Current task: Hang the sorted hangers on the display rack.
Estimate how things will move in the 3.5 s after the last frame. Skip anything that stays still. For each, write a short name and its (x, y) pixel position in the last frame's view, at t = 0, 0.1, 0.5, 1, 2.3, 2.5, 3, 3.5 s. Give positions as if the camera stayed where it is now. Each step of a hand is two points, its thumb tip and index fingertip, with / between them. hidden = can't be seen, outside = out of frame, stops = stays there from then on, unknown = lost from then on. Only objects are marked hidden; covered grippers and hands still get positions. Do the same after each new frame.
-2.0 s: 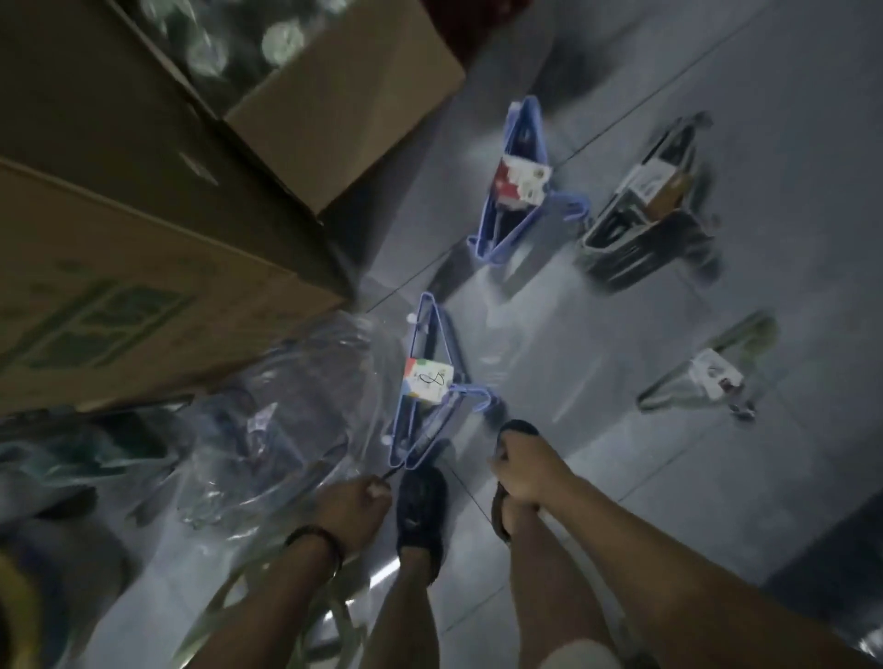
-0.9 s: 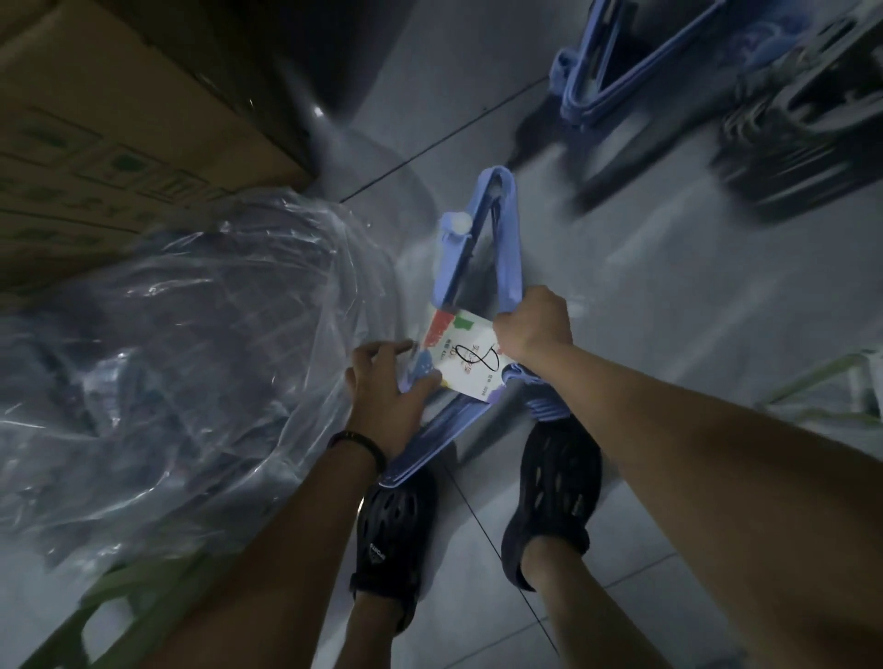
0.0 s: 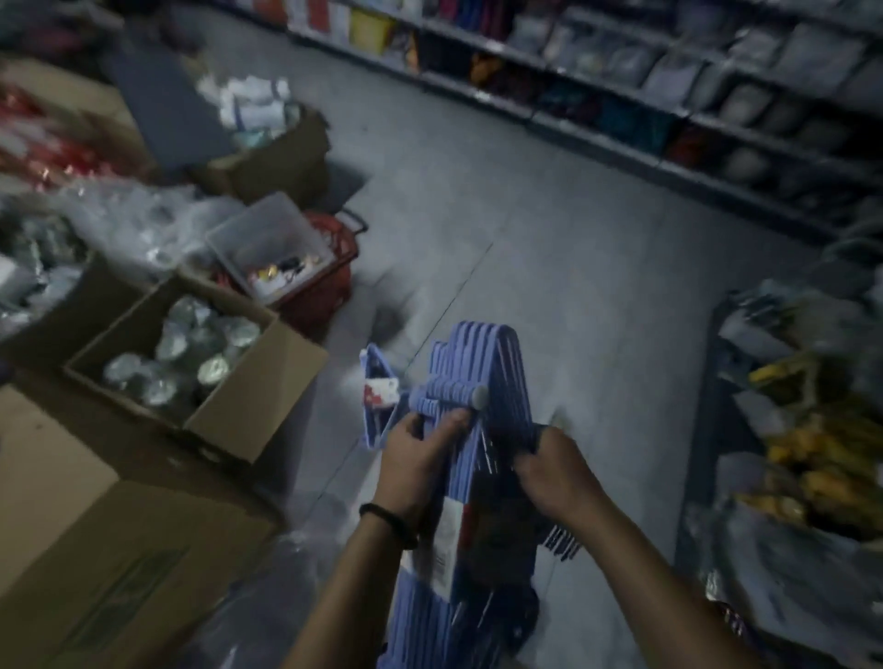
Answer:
blue hanger pack marked 8: (483, 531) (548, 535) outside hidden hidden hidden hidden hidden
blue hanger pack with colorful label: (421, 545) (477, 539) outside outside hidden hidden hidden hidden
left hand: (474, 417)/(462, 413) (575, 418)/(541, 405) outside unknown
right hand: (506, 446)/(502, 460) (583, 430)/(568, 432) outside unknown

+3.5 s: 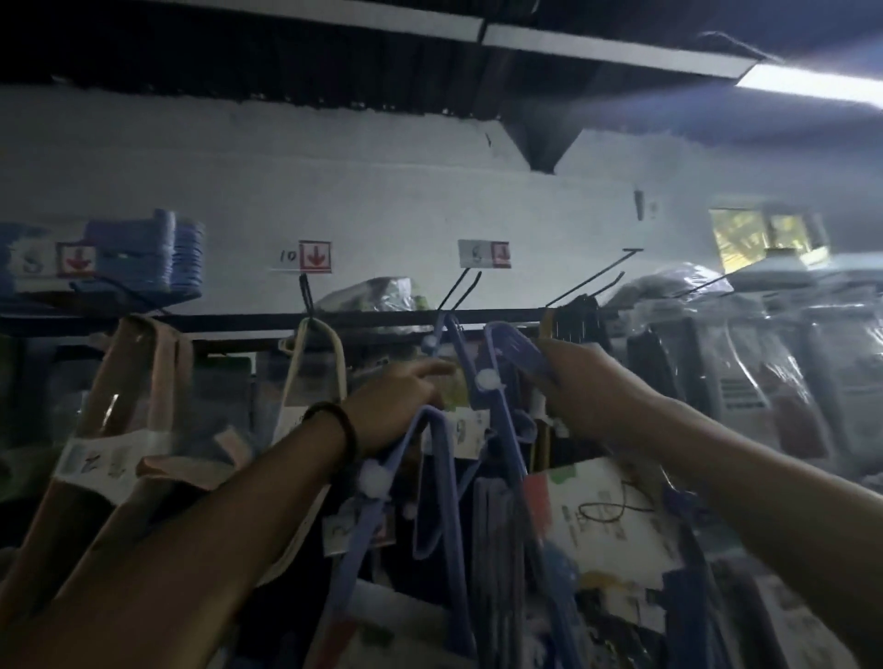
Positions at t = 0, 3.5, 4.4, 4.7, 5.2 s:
blue hanger pack marked 8: (593, 531) (495, 410) stops
blue hanger pack with colorful label: (393, 628) (433, 496) (526, 425) (516, 401) (505, 381)
left hand: (433, 394)/(457, 376) (456, 283)/(466, 284) (433, 289)/(456, 245) (440, 278)/(456, 242) (451, 291)/(460, 254)
right hand: (536, 368)/(540, 375) (457, 344)/(458, 355) (511, 315)/(517, 323) (507, 291)/(516, 296) (494, 289)/(500, 296)

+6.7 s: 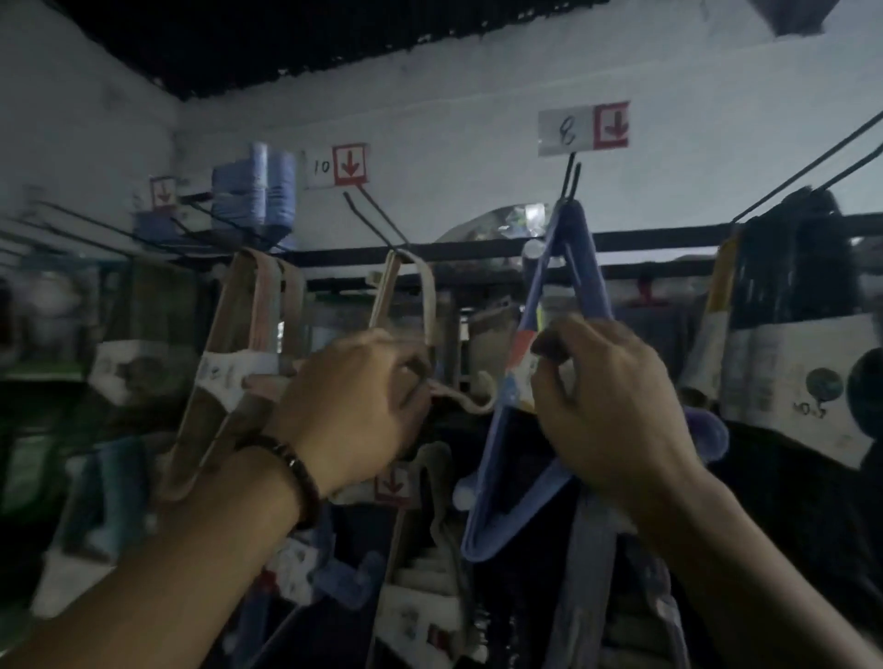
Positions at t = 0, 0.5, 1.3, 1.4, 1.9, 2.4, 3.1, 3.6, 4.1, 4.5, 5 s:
left hand: (432, 385)/(435, 373) outside unknown
right hand: (542, 359)/(536, 354) outside unknown

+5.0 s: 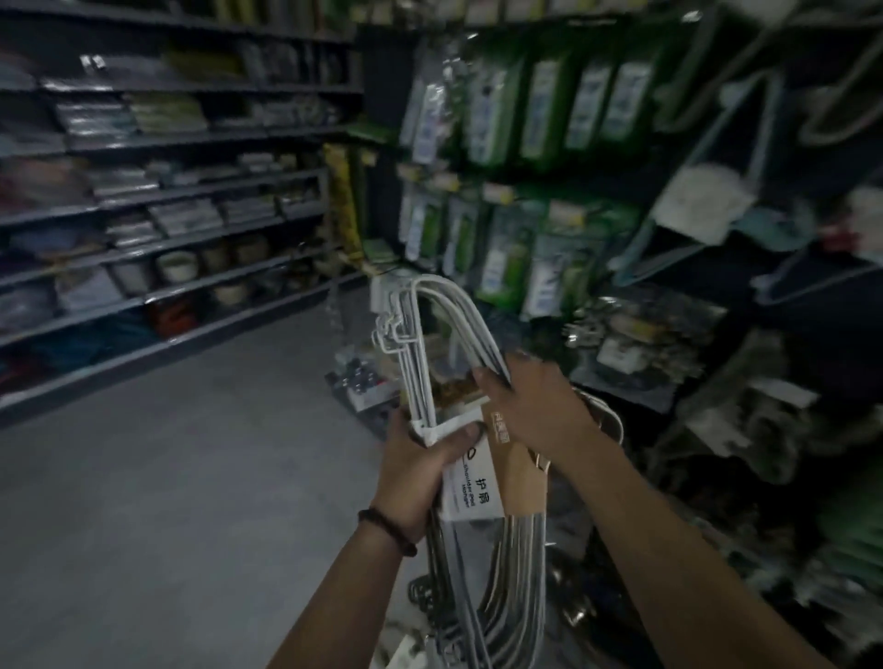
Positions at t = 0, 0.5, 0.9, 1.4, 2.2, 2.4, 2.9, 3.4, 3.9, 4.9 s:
gray hanger pack with brown label: (486, 466) outside outside outside outside outside outside outside outside outside
gray hanger pack marked 10: (462, 476) outside outside outside outside outside outside outside outside outside
left hand: (479, 432)/(446, 409) outside outside outside outside outside outside unknown
right hand: (476, 368)/(495, 387) outside outside outside outside outside outside outside outside outside

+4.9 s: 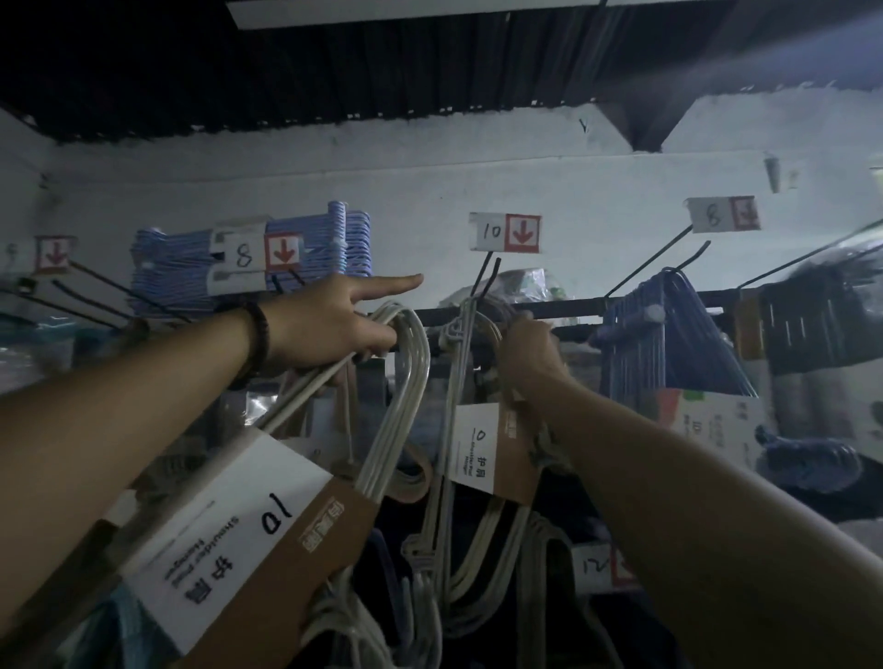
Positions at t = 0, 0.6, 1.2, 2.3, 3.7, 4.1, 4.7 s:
gray hanger pack marked 10: (255, 552) (378, 546) (362, 519) (540, 508) (494, 457) (530, 492) hidden
left hand: (393, 331)/(427, 266) (434, 324)/(443, 260) (400, 286)/(397, 249) (438, 254)/(457, 268) (466, 324)/(469, 269) outside/(314, 659) unknown
right hand: (516, 342)/(522, 332) (491, 299)/(507, 355) (445, 323)/(451, 353) (527, 303)/(537, 301) (506, 341)/(524, 322) (409, 578)/(424, 598) unknown

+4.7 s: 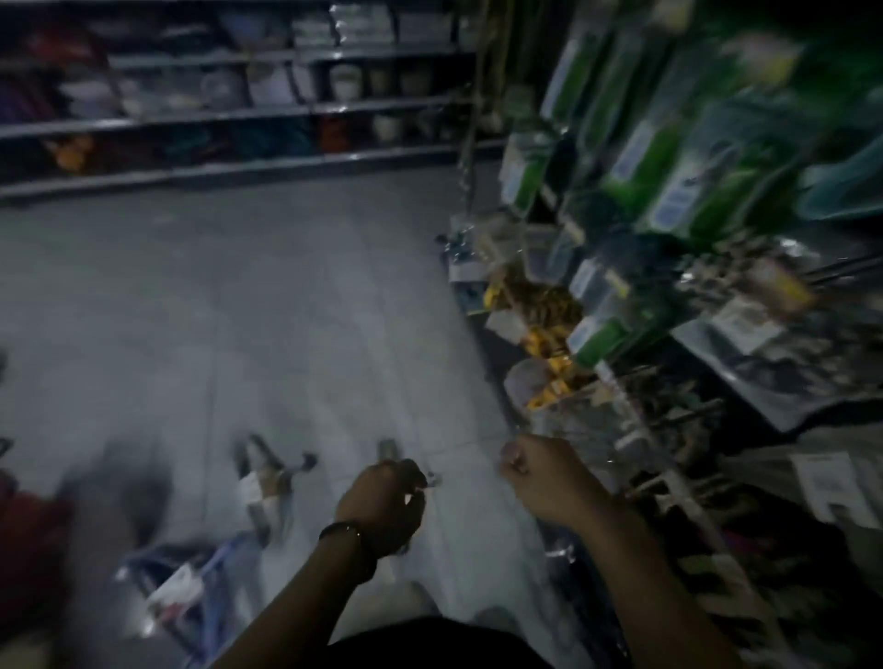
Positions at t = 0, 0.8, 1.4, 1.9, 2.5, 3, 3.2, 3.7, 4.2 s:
green hanger pack with white label: hidden (381, 456) (385, 478) (279, 455) (253, 476) (264, 463) (264, 446) (211, 329) (252, 263)
gray hanger pack with brown label: (265, 487) (265, 487) (265, 487) (265, 487) (265, 487) (273, 477) (274, 459) (214, 343) (227, 290)
left hand: (418, 496)/(423, 494) (364, 494)/(365, 498) (374, 473)/(379, 486) (242, 462)/(255, 472) (248, 483)/(244, 492) (260, 467)/(254, 479) (263, 458)/(259, 466) (184, 315)/(197, 331) (227, 226)/(226, 243)
right hand: (498, 464)/(514, 473) (410, 471)/(413, 476) (391, 477)/(390, 490) (283, 446)/(288, 461) (255, 476)/(266, 478) (267, 462)/(280, 474) (269, 446)/(281, 455) (217, 327)/(225, 321) (253, 241)/(284, 279)

